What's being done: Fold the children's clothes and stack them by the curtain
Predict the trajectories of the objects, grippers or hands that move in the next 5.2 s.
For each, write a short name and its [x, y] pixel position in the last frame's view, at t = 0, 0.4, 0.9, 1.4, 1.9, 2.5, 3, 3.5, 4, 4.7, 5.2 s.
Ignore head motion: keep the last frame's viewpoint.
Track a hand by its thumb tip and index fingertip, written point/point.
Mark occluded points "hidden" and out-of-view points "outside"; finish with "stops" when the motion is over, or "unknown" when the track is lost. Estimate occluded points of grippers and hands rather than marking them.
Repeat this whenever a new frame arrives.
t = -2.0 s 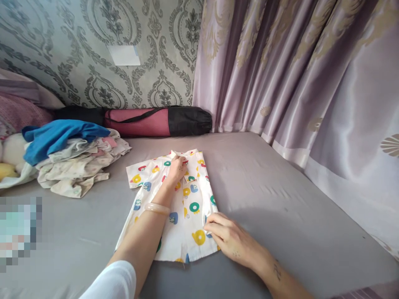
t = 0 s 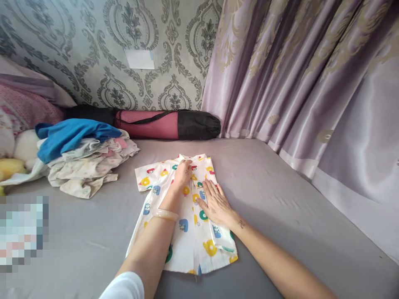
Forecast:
left hand: [188, 167]/[193, 162] [190, 166]/[193, 162] [191, 166]/[196, 159] [189, 167]/[193, 162] [189, 168]/[193, 162] [200, 165]/[205, 161] [208, 172]/[210, 169] [210, 178]/[210, 170] unknown
right hand: [199, 200]/[203, 183] [204, 174]/[203, 175] [201, 166]/[207, 161] [201, 167]/[206, 161] [201, 167]/[207, 161] [206, 177]/[209, 168] [204, 196]/[208, 183] [208, 236]/[209, 212] [221, 287]/[213, 250] [185, 261]/[175, 250] [166, 197]/[166, 189]

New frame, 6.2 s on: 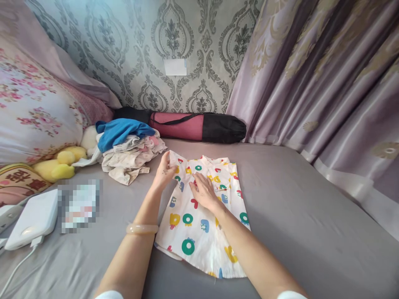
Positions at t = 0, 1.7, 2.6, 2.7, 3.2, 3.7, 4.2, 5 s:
white child's shirt with colorful letters: [204, 213] [217, 216] stops
left hand: [178, 166]/[170, 152] [192, 225]/[190, 235] [206, 251]/[207, 229] [202, 247]/[204, 233] [192, 222]/[196, 216] [196, 175]/[201, 171] [204, 172]/[201, 164] [214, 233]/[212, 204]

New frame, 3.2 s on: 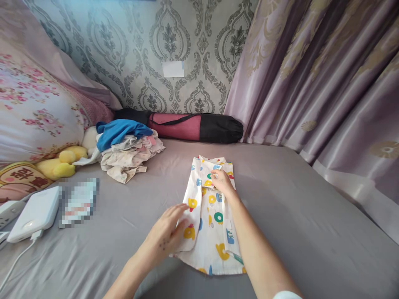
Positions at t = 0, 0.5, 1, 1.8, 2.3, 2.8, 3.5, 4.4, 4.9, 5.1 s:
left hand: [183, 219]/[188, 214] [191, 174]/[197, 170] [200, 171]/[198, 164] [205, 231]/[205, 202] [201, 233]/[201, 203] [199, 238]/[201, 210] [202, 251]/[202, 216] [198, 228]/[198, 204] [198, 231]/[199, 209] [190, 214]/[191, 195]
right hand: [212, 175]/[210, 173] [213, 176]/[211, 172] [215, 176]/[211, 173] [214, 176]/[210, 173] [216, 175]/[214, 171] [204, 169]/[204, 162] [193, 169]/[192, 163] [217, 171]/[223, 162] [211, 187]/[213, 176] [215, 195]/[217, 179]

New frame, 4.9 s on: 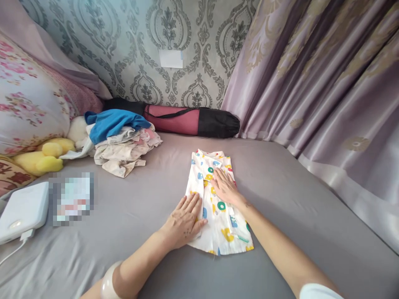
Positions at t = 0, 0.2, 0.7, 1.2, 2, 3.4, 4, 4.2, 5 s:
white child's shirt with colorful letters: [216, 201] [214, 202] [214, 201] [217, 201] [219, 186] [214, 180] stops
left hand: [205, 220]/[204, 200] [197, 204]/[196, 187] [201, 222]/[201, 206] [184, 244]/[192, 238] [197, 200]/[195, 201] [192, 182]/[192, 172] [209, 199]/[209, 185] [206, 195]/[204, 179] [194, 204]/[196, 193]
right hand: [213, 179]/[214, 169] [219, 186]/[219, 172] [229, 225]/[224, 204] [257, 258]/[244, 239] [252, 207]/[246, 207] [234, 185]/[233, 183] [215, 201]/[210, 185] [219, 198]/[215, 181] [237, 211]/[231, 194]

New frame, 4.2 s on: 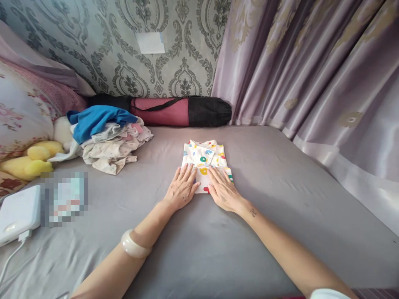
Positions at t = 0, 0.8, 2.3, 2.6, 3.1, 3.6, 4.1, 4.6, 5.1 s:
white child's shirt with colorful letters: [205, 169] [205, 170] [206, 183] [203, 174] [203, 171] [203, 171] [203, 173] stops
left hand: [199, 183]/[197, 169] [186, 193]/[189, 183] [177, 177]/[178, 180] [183, 157]/[181, 157] [181, 160]/[182, 152] [183, 157]/[182, 149] [197, 170]/[195, 162] [196, 164]/[192, 157] [195, 170]/[186, 160]
right hand: [211, 186]/[207, 170] [228, 196]/[223, 180] [240, 179]/[236, 184] [228, 158]/[223, 160] [223, 157]/[219, 157] [221, 155]/[224, 149] [203, 172]/[202, 162] [196, 177]/[196, 162] [204, 171]/[207, 160]

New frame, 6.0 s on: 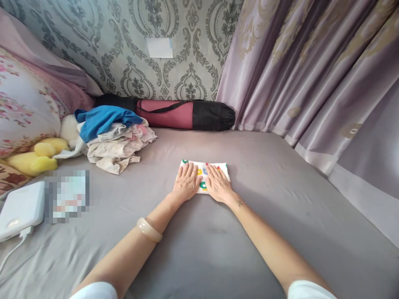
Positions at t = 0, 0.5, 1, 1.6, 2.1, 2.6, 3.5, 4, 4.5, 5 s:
white child's shirt with colorful letters: [204, 178] [204, 177] [203, 177] [204, 177] [204, 170] [206, 178] [232, 180] [297, 164] [290, 160] [286, 163]
left hand: [200, 174]/[197, 163] [196, 172]/[191, 162] [184, 170]/[183, 163] [175, 167]/[176, 161] [171, 159]/[177, 160] [194, 169]/[199, 168] [196, 172]/[191, 168] [191, 171]/[188, 165] [196, 170]/[190, 165] [196, 171]/[190, 167]
right hand: [209, 177]/[208, 164] [216, 175]/[218, 163] [213, 175]/[214, 162] [191, 192]/[191, 175] [204, 164]/[202, 168] [220, 160]/[213, 160] [241, 174]/[237, 169] [306, 162]/[307, 155] [293, 168]/[285, 156] [289, 172]/[284, 162]

